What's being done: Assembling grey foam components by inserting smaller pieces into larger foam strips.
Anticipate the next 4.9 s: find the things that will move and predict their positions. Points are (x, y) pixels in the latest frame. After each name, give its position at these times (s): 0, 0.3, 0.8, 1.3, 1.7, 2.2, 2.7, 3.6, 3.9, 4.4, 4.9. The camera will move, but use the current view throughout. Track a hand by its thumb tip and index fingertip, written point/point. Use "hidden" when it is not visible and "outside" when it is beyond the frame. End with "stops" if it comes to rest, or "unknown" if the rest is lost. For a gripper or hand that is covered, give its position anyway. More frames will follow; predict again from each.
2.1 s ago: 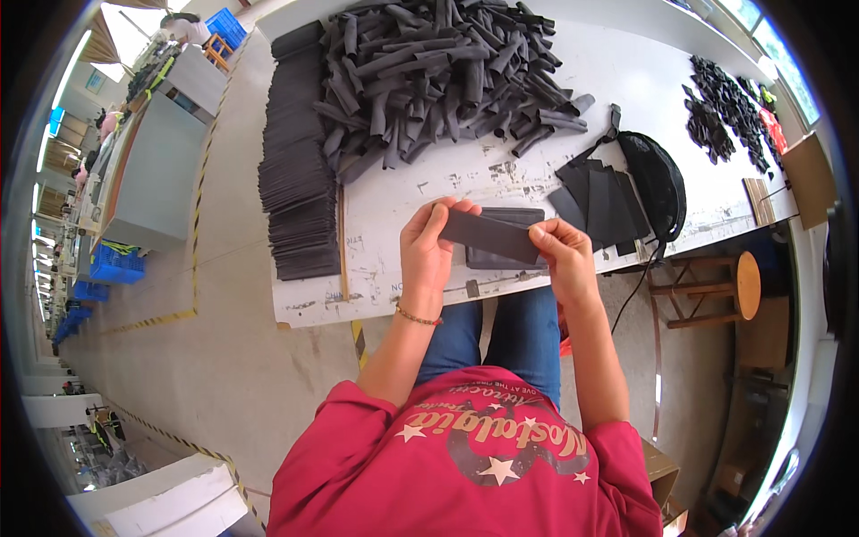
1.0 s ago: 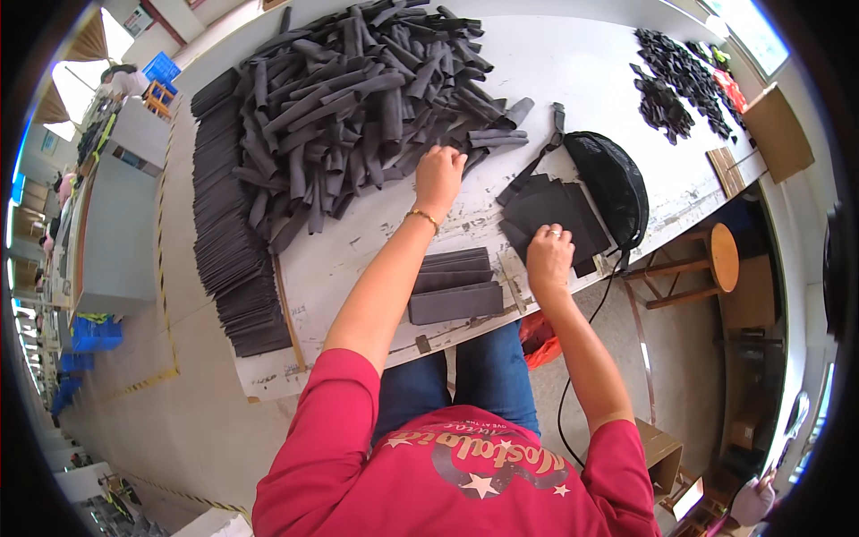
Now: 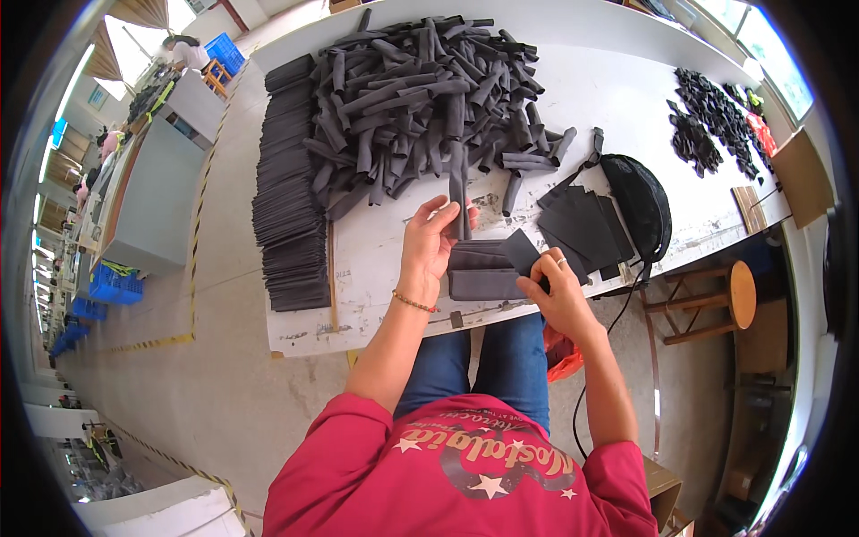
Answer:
grey foam sleeve: (459, 192) (442, 204) (454, 223) (460, 225) (458, 229) (430, 238) (441, 241) (444, 242) (444, 243) (454, 249) (448, 254)
flat black insert piece: (525, 255) (511, 270) (502, 260) (507, 253) (517, 249) (494, 271) (508, 267) hidden hidden hidden hidden
left hand: (453, 203)/(452, 200) (453, 211)/(453, 206) (463, 229)/(468, 216) (468, 224)/(475, 218) (481, 235)/(479, 218) (474, 236)/(495, 233) (466, 228)/(486, 222) unknown
right hand: (527, 283)/(542, 280) (512, 291)/(526, 274) (517, 280)/(515, 256) (527, 269)/(523, 250) (522, 264)/(522, 239) (500, 288)/(504, 265) (512, 287)/(515, 275) (501, 275)/(506, 270) (498, 270)/(506, 265) (499, 252)/(503, 249) (496, 254)/(497, 251)

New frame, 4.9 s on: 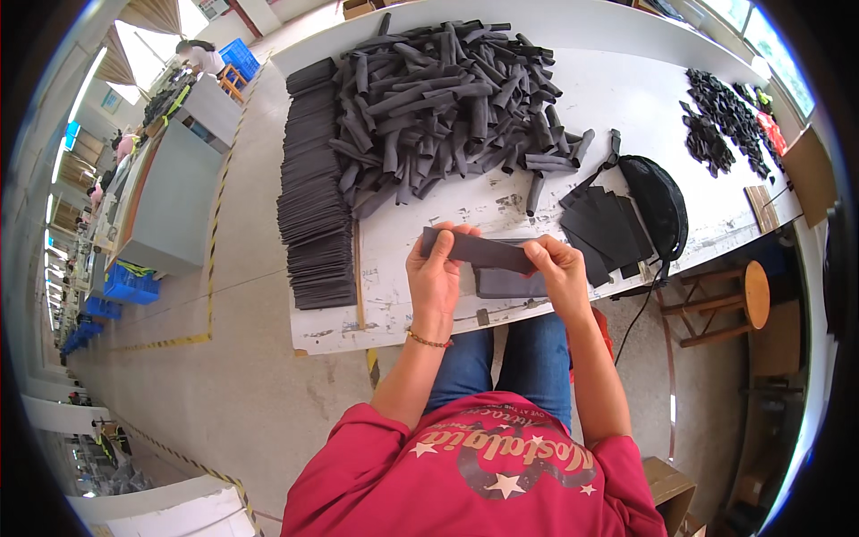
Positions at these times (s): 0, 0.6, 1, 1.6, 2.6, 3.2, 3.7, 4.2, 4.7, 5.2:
grey foam sleeve: (479, 251) (495, 256) (520, 281) stops
grey foam sleeve: (534, 193) (534, 193) (534, 193) (535, 184) (476, 201) (487, 211) (493, 221) (475, 220) stops
flat black insert piece: hidden hidden hidden (593, 227) (583, 221) (526, 251) (537, 246) (513, 258) (519, 258) (527, 258)
left hand: (446, 233)/(450, 224) (465, 232)/(468, 228) (490, 264)/(486, 261) (537, 201)/(524, 190) (473, 204)/(485, 198) (495, 212)/(498, 210) (513, 226)/(503, 210) (499, 220)/(514, 220) (494, 223)/(514, 219) (502, 226)/(522, 224)
right hand: (524, 252)/(524, 249) (531, 258)/(531, 256) (549, 268)/(552, 272) (581, 244)/(586, 235) (583, 239)/(597, 232) (541, 267)/(539, 246) (538, 259)/(540, 233) (512, 272)/(521, 248) (516, 269)/(522, 257) (530, 270)/(532, 264)

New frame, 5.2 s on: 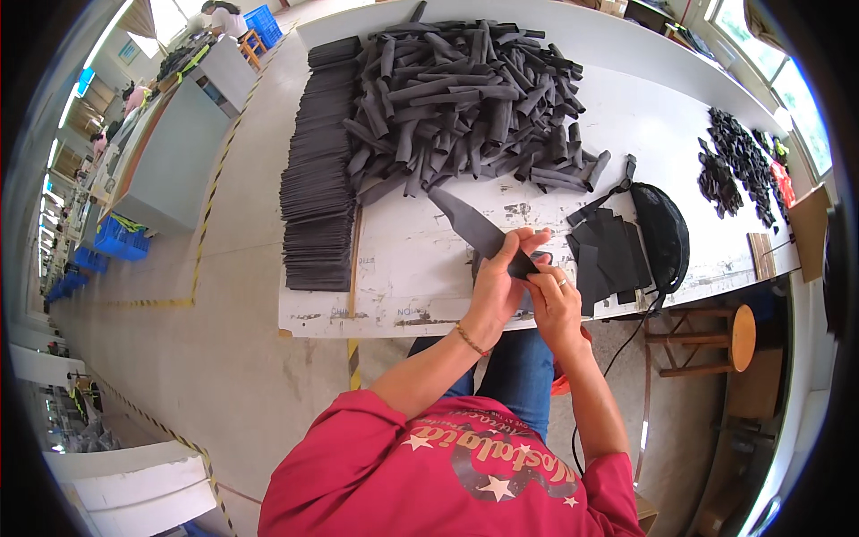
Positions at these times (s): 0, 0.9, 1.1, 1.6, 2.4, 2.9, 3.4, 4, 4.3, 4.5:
grey foam sleeve: (481, 231) (480, 241) (482, 243) (486, 242) (479, 241) (498, 254) (522, 252) (518, 290) (513, 283) (517, 294)
left hand: (509, 235)/(529, 235) (497, 231)/(516, 228) (500, 233)/(520, 230) (502, 232)/(522, 228) (476, 219)/(497, 211) (458, 233)/(464, 229) (479, 228)/(479, 219) (464, 251)/(469, 252) (469, 258)/(479, 274) (477, 278)/(480, 293)
right hand: (530, 282)/(533, 277) (527, 286)/(532, 281) (531, 285)/(534, 279) (528, 284)/(532, 277) (556, 262)/(552, 259) (538, 282)/(541, 274) (558, 263)/(570, 256) (553, 295)/(559, 291) (556, 307)/(554, 303) (562, 316)/(558, 313)

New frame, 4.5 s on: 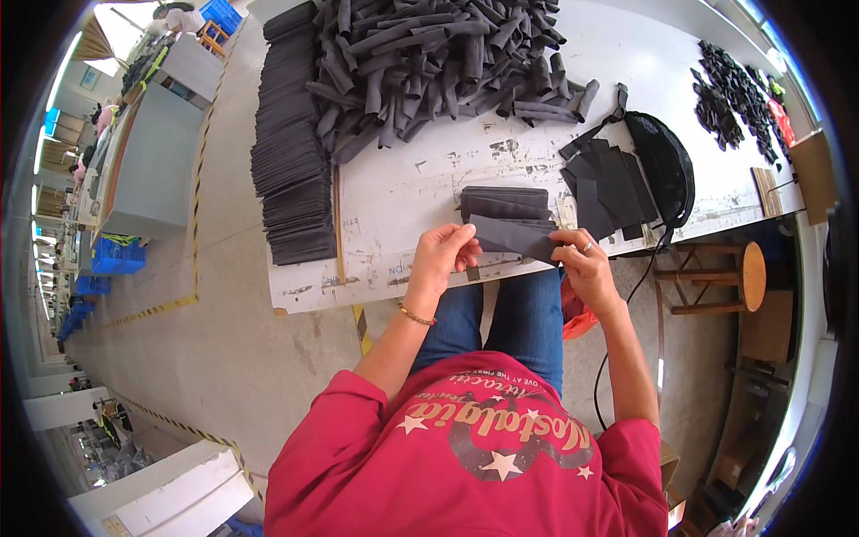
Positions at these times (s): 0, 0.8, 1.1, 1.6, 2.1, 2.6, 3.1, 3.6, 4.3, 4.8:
small stack of flat grey strips: (505, 203) (510, 202) (508, 202) (510, 199) (510, 198) (523, 199) stops
grey foam sleeve: (546, 113) (546, 113) (546, 113) (546, 113) (546, 113) (546, 113) (539, 111) (501, 160) (474, 168) (485, 177)
flat black insert piece: hidden hidden hidden hidden hidden (590, 222) (590, 222) (590, 222) (602, 222) (564, 231)
left hand: (469, 225)/(474, 241) (479, 207)/(473, 199) (479, 197)/(475, 186) (488, 198)/(489, 192) (493, 203)/(491, 197) (489, 180)/(488, 174) (484, 141)/(497, 152) (492, 149)/(504, 159) (471, 164)/(486, 163) (492, 171)/(493, 168)
right hand: (566, 258)/(561, 256) (552, 214)/(555, 212) (551, 202)/(555, 204) (539, 195)/(543, 184) (532, 210)/(528, 195) (562, 131)/(563, 117) (553, 126)/(550, 112) (572, 170)/(577, 164) (602, 215)/(609, 209) (559, 252)/(574, 230)

